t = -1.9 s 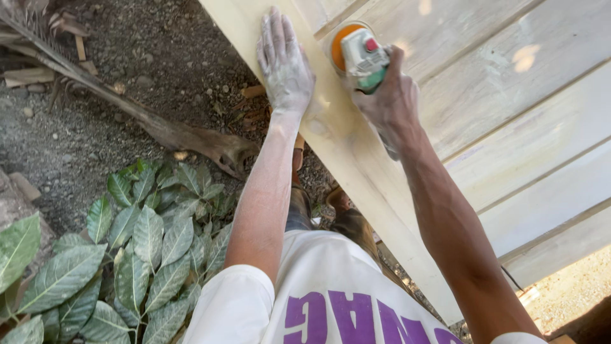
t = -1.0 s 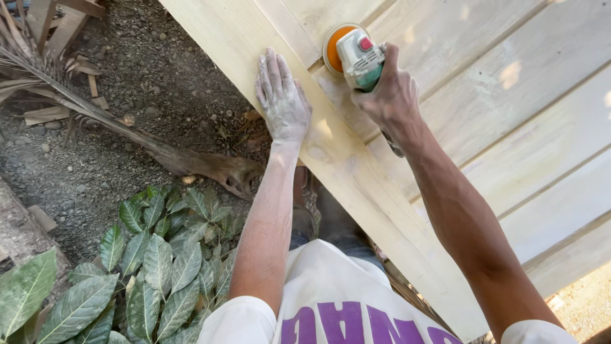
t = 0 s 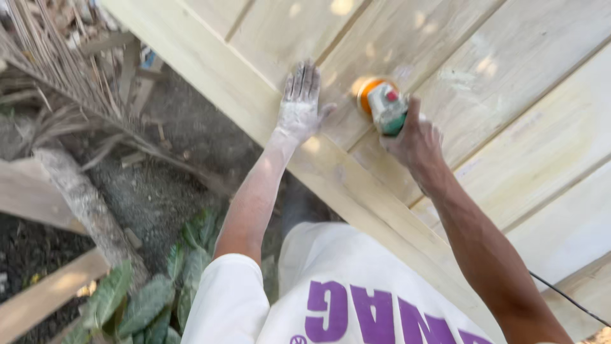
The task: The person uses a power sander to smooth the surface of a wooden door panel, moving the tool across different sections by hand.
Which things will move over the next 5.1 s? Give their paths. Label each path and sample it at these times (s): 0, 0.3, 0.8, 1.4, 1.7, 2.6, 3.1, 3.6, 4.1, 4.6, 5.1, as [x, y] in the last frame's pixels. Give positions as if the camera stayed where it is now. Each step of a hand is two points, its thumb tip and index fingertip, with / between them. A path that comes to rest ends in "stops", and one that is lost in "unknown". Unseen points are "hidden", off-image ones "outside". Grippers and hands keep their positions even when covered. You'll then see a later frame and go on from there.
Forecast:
green and silver power sander with orange disc: [390, 115] [416, 87] [375, 132] [459, 43] [350, 106] outside [344, 51] [459, 77] [497, 154] [514, 161] [469, 137]
left hand: [330, 103]/[312, 63] [346, 56]/[333, 10] [302, 86]/[298, 43] [292, 74]/[274, 35] [265, 71]/[230, 52] [272, 87]/[237, 57] [318, 118]/[317, 112] [366, 101]/[376, 53] [435, 54]/outside [397, 36]/outside [364, 97]/[365, 50]
right hand: [383, 129]/[409, 90] [401, 108]/[434, 76] [369, 150]/[400, 115] [437, 67]/[480, 31] [353, 123]/[376, 85] [390, 21]/outside [337, 76]/[361, 34] [430, 85]/[482, 69] [475, 146]/[520, 154] [489, 157]/[533, 166] [440, 138]/[491, 136]

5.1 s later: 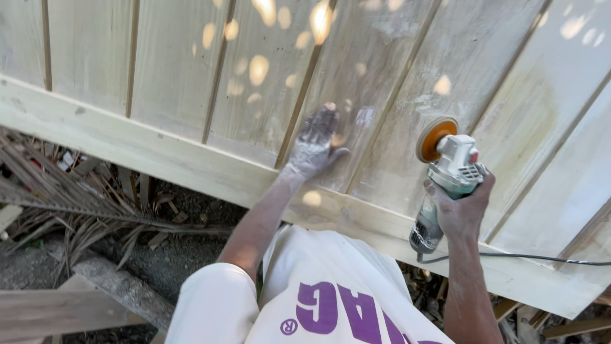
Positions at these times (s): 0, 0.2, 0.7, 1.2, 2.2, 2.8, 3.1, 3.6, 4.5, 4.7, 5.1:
green and silver power sander with orange disc: [453, 176] [394, 174] [318, 160] [259, 156] [249, 153] [263, 157] [268, 161] [245, 116] [225, 143] [259, 156] [289, 149]
left hand: [348, 153]/[334, 114] [308, 155]/[289, 122] [317, 199]/[319, 190] [264, 172]/[281, 170] [254, 167]/[274, 172] [284, 175]/[296, 167] [284, 174]/[298, 179] [247, 126]/[274, 130] [232, 153]/[254, 148] [261, 169]/[281, 161] [294, 181]/[297, 176]
right hand: [427, 184]/[472, 169] [375, 189]/[414, 161] [314, 186]/[327, 144] [260, 174]/[268, 139] [252, 168]/[258, 134] [267, 171]/[271, 136] [268, 174]/[275, 141] [250, 128]/[251, 94] [233, 157]/[230, 121] [266, 169]/[268, 134] [295, 165]/[298, 127]

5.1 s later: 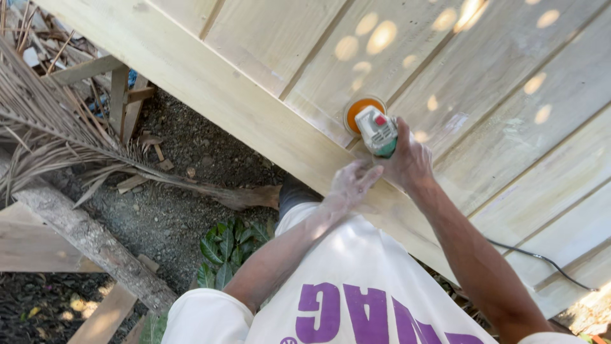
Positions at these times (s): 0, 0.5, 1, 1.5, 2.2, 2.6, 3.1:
green and silver power sander with orange disc: [378, 135] [365, 125] outside outside [427, 13] outside outside
left hand: [379, 169]/[370, 163] [278, 81]/[249, 42] [270, 53]/[234, 11] [269, 44]/[222, 6] [268, 47]/[223, 8] stops
right hand: [377, 153]/[400, 116] [368, 145]/[388, 108] [485, 20]/outside outside [424, 39]/outside outside [451, 22]/outside

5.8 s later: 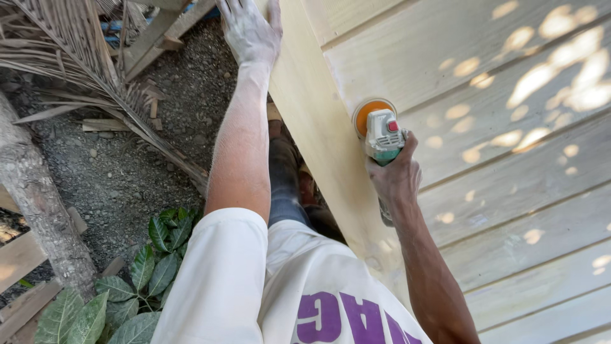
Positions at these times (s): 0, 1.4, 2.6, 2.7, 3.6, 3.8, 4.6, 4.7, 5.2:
green and silver power sander with orange disc: [384, 142] [345, 17] outside outside outside outside outside outside outside
right hand: [371, 154]/[408, 128] [328, 44]/outside outside outside outside outside outside outside outside

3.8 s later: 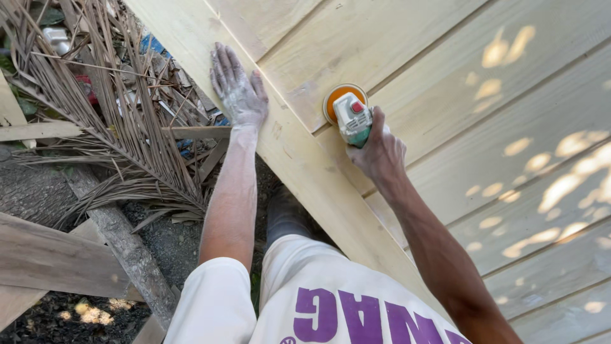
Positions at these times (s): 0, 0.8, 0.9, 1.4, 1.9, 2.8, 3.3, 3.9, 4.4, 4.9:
green and silver power sander with orange disc: [354, 122] [309, 105] [300, 90] [295, 77] [318, 110] [321, 74] outside outside [361, 26] [301, 62]
left hand: [253, 68]/[224, 47] [212, 30]/[179, 5] [214, 30]/[182, 8] [217, 29]/[196, 19] [214, 27]/[186, 8] [213, 28]/outside [210, 29]/[179, 3] stops
right hand: [351, 143]/[377, 106] [302, 123]/[329, 84] [292, 111]/[318, 71] [291, 100]/[312, 59] [312, 132]/[338, 94] [320, 98]/[344, 54] [433, 10]/outside [414, 11]/outside [358, 54]/[384, 10] [290, 84]/[318, 43]

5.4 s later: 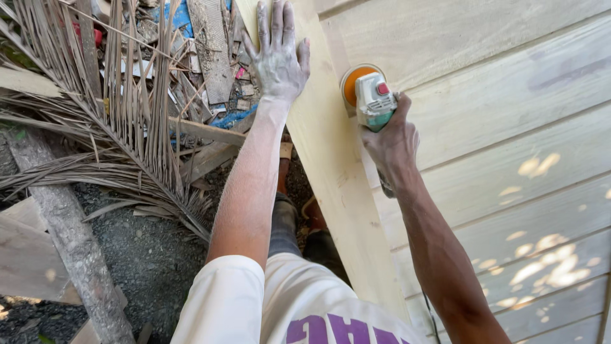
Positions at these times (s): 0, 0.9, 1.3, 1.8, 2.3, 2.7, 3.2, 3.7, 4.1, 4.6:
green and silver power sander with orange disc: [375, 106] [366, 53] [380, 118] [408, 67] [377, 85] [477, 63] [393, 89] [341, 41] [304, 4] outside
left hand: [308, 34]/outside [307, 32]/outside [307, 32]/outside [304, 35]/outside [306, 43]/[271, 1] [309, 27]/outside [305, 32]/outside [303, 79]/[291, 63] [318, 17]/[315, 35] [317, 2]/[316, 5]
right hand: [364, 123]/[400, 91] [357, 73]/[387, 45] [360, 133]/[403, 110] [395, 93]/[432, 60] [365, 117]/[404, 82] [458, 79]/[504, 59] [385, 112]/[420, 79] [330, 74]/[366, 33] [309, 23]/outside [314, 10]/outside

